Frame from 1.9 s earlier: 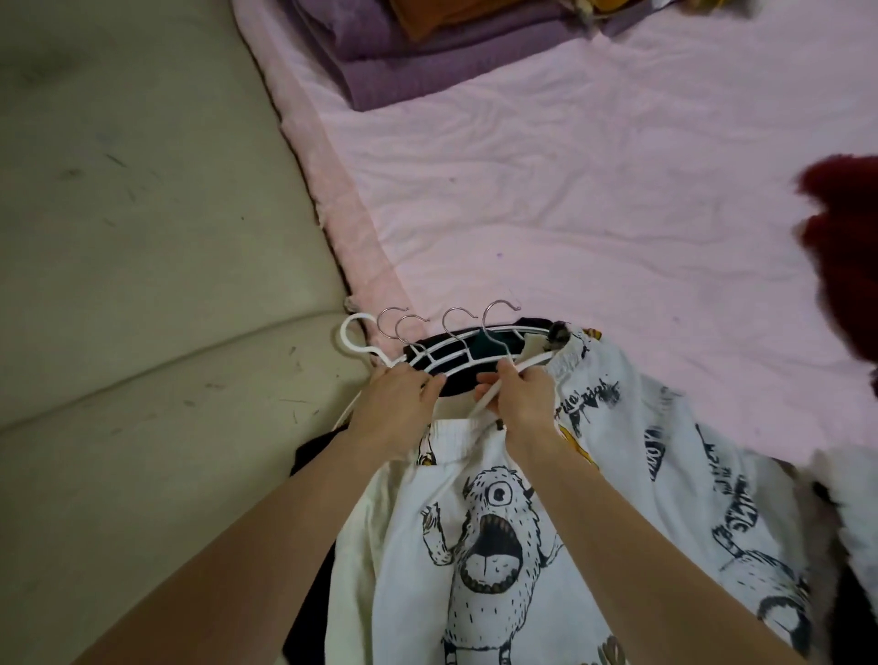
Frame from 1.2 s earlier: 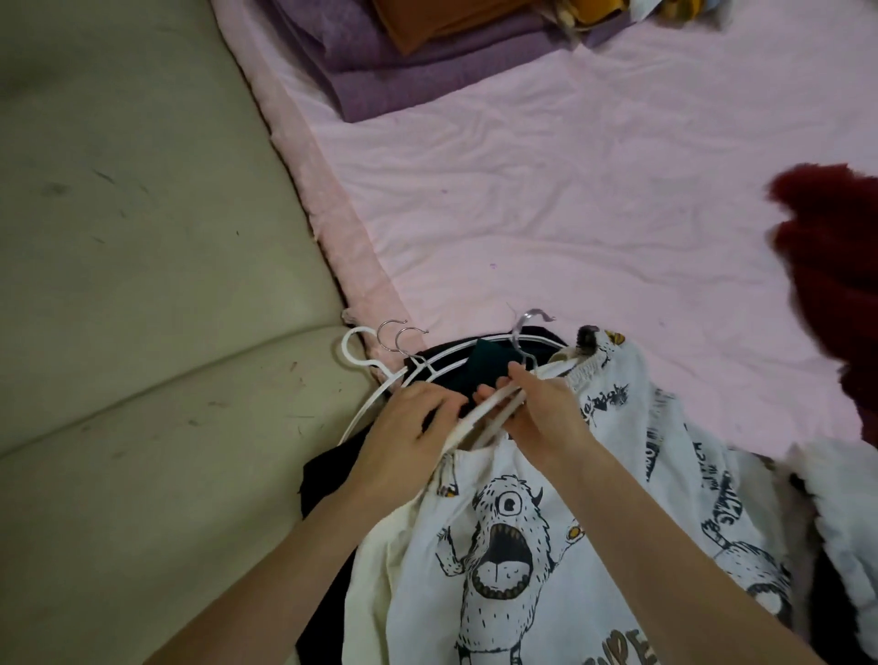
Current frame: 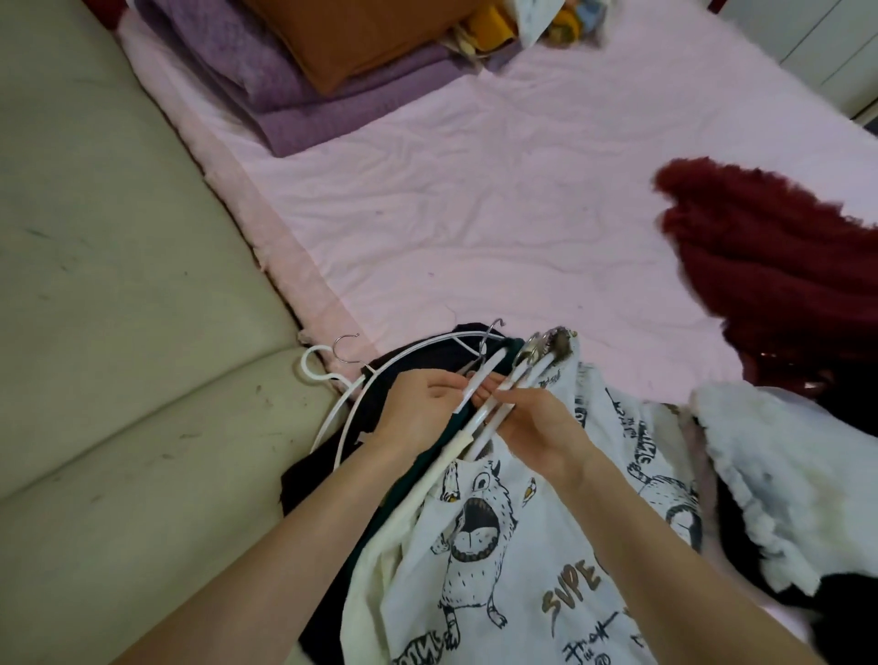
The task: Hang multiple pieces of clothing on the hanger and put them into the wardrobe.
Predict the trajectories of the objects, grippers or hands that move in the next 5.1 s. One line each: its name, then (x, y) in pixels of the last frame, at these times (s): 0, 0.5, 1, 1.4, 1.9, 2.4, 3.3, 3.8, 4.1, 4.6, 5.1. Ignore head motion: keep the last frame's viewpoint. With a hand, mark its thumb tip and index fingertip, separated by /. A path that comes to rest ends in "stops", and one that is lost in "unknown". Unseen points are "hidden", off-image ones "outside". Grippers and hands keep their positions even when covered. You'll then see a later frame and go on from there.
bunch of monster-print, cream and green shirts on hangers: (508, 528) (496, 518) (482, 512) (480, 514) (497, 530) outside hidden hidden hidden hidden outside
bunch of dark clothes on white hangers: (336, 480) (320, 515) (328, 525) (319, 525) (334, 529) hidden hidden hidden hidden hidden hidden
left hand: (457, 393)/(473, 387) (352, 396)/(349, 419) (353, 402)/(335, 390) (345, 413)/(339, 417) (409, 392)/(409, 405) (815, 641)/outside unknown
right hand: (482, 392)/(470, 378) (445, 380)/(446, 385) (434, 383)/(428, 390) (414, 383)/(406, 391) (472, 396)/(465, 402) outside unknown

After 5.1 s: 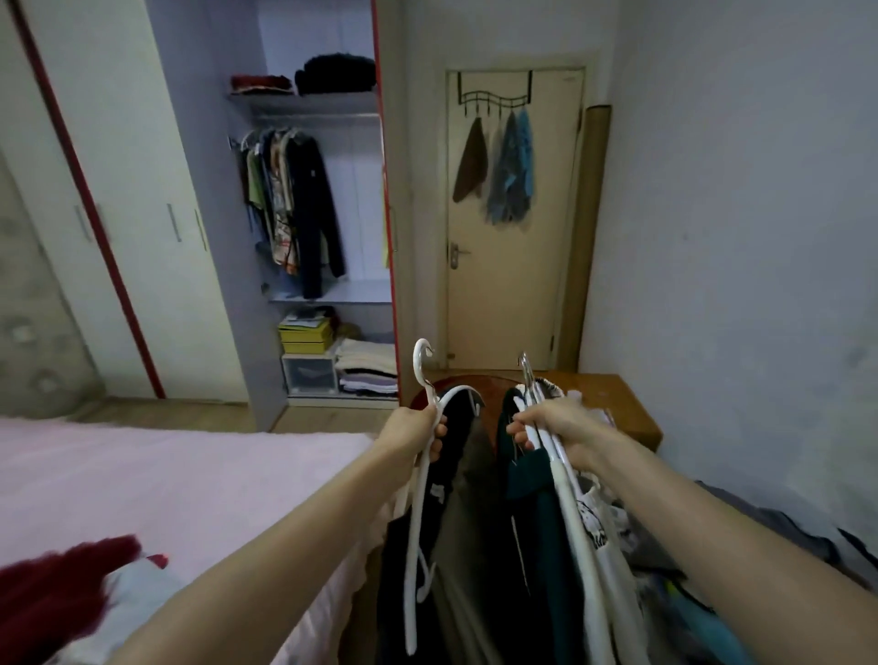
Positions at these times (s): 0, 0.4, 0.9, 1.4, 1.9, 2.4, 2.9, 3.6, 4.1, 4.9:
bunch of monster-print, cream and green shirts on hangers: (565, 542) (508, 400) (445, 325) (387, 304) (345, 273) (334, 235) (340, 193) (333, 170) (337, 170) (339, 164)
bunch of dark clothes on white hangers: (442, 542) (422, 408) (393, 353) (350, 335) (314, 307) (301, 240) (312, 189) (304, 162) stops
left hand: (432, 407)/(445, 424) (432, 309)/(441, 317) (381, 278)/(389, 283) (343, 267)/(348, 271) (310, 239)/(317, 244) (306, 197)/(307, 205) (317, 155)/(317, 163) (315, 127)/(315, 132) stops
right hand: (520, 423)/(514, 424) (491, 329)/(489, 331) (421, 286)/(420, 290) (368, 273)/(368, 275) (328, 244)/(329, 246) (326, 204)/(324, 205) (329, 160)/(331, 161) (325, 137)/(326, 138) (328, 135)/(328, 135) (328, 125)/(327, 126)

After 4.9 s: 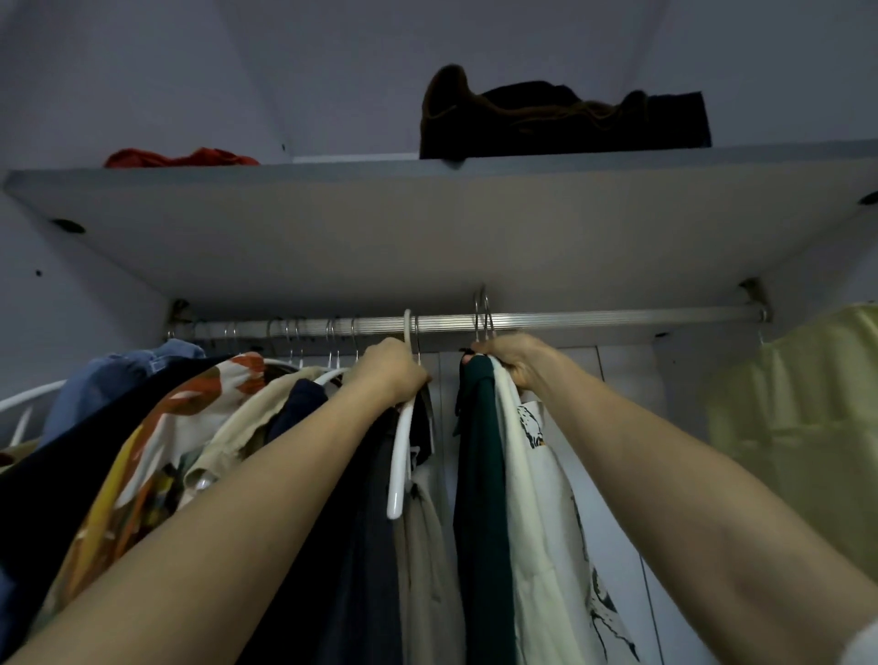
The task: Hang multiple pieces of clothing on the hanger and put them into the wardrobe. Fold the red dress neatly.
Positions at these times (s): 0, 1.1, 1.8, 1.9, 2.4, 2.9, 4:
bunch of monster-print, cream and green shirts on hangers: (521, 514) (437, 542) outside outside outside stops
bunch of dark clothes on white hangers: (391, 528) outside outside outside outside hidden hidden
left hand: (424, 370)/(408, 378) (449, 344)/(425, 372) (359, 437)/(354, 406) (299, 516)/(294, 456) unknown
right hand: (471, 352)/(471, 355) (422, 338)/(416, 371) (378, 390)/(375, 400) (369, 422)/(389, 393) unknown

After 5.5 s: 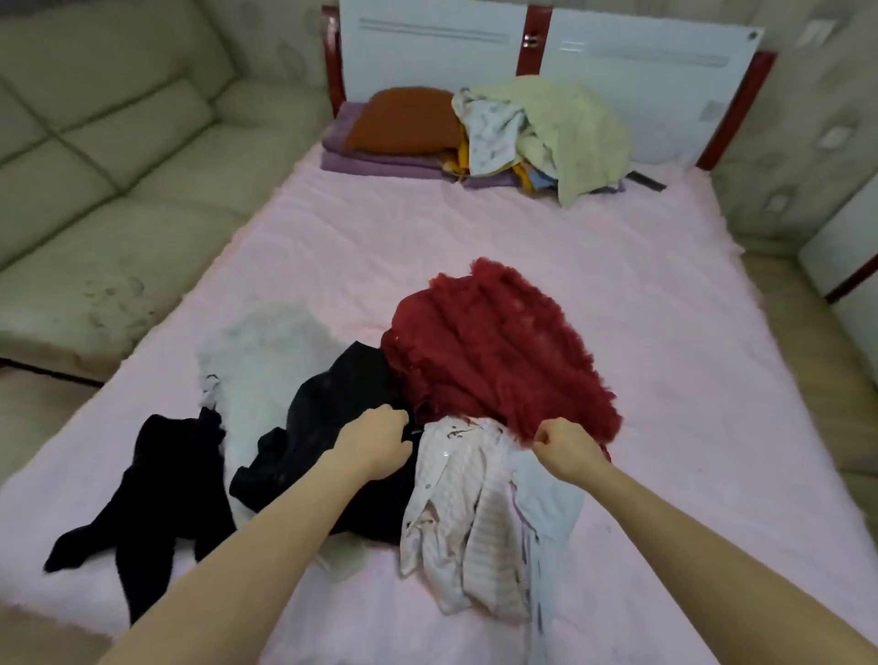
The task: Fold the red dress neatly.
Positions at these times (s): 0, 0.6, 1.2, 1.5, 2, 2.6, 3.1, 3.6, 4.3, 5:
red sequined tulle dress: (499, 354) (499, 354) (508, 355) (571, 397) (665, 601) outside outside outside outside outside
left hand: (410, 435)/(403, 420) (399, 430)/(401, 392) (465, 386)/(448, 320) (586, 469)/(552, 372) outside outside outside outside outside outside
right hand: (543, 443)/(539, 449) (423, 407)/(415, 370) (518, 351)/(504, 341) (682, 366)/(663, 361) outside outside outside outside outside outside

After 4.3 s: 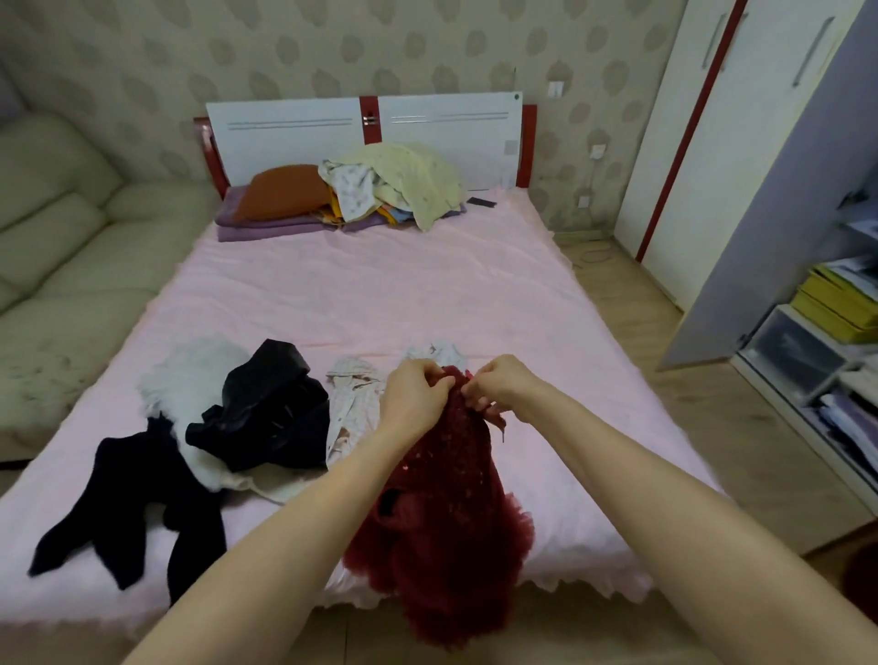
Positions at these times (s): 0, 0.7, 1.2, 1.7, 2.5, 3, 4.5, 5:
red sequined tulle dress: (446, 510) (463, 506) (494, 538) (540, 546) (548, 532) (508, 555) (568, 653) (606, 496)
left hand: (450, 376)/(446, 383) (478, 379)/(463, 388) (497, 438)/(483, 440) (536, 443)/(528, 446) (500, 390)/(487, 395) (521, 389)/(502, 394) (478, 482)/(462, 449) (527, 361)/(547, 345)
right hand: (470, 393)/(472, 401) (511, 392)/(512, 391) (532, 446)/(544, 448) (616, 458)/(619, 454) (561, 361)/(570, 368) (510, 385)/(504, 366) (704, 528)/(688, 534) (706, 355)/(682, 355)

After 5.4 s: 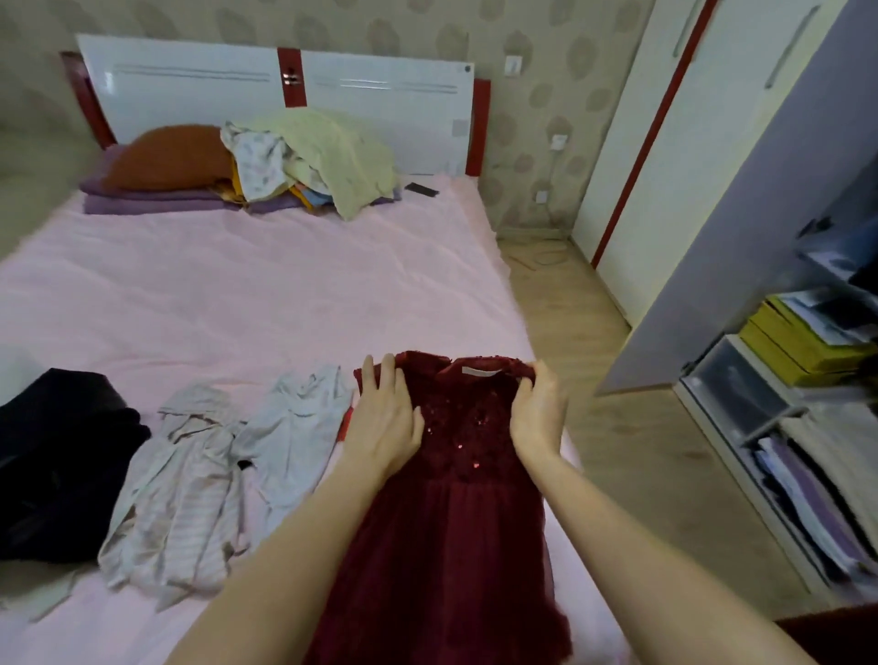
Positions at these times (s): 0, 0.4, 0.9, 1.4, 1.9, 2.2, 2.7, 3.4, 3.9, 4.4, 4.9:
red sequined tulle dress: (450, 528) (438, 453) (414, 401) (417, 413) (419, 417) (422, 426) (422, 428) (414, 441) (404, 446) (410, 471) (380, 480)
left hand: (413, 423)/(390, 390) (416, 395)/(393, 369) (401, 354)/(381, 325) (400, 363)/(380, 348) (408, 362)/(394, 348) (443, 391)/(434, 375) (443, 407)/(434, 389) (360, 389)/(349, 392) (360, 409)/(349, 391) (336, 524)/(307, 519) (282, 524)/(278, 526)
right hand: (532, 383)/(520, 372) (474, 394)/(468, 358) (431, 346)/(439, 321) (419, 355)/(435, 340) (460, 366)/(462, 360) (466, 391)/(461, 382) (462, 392)/(463, 386) (409, 401)/(410, 385) (383, 423)/(386, 402) (351, 518)/(366, 482) (308, 562)/(325, 531)

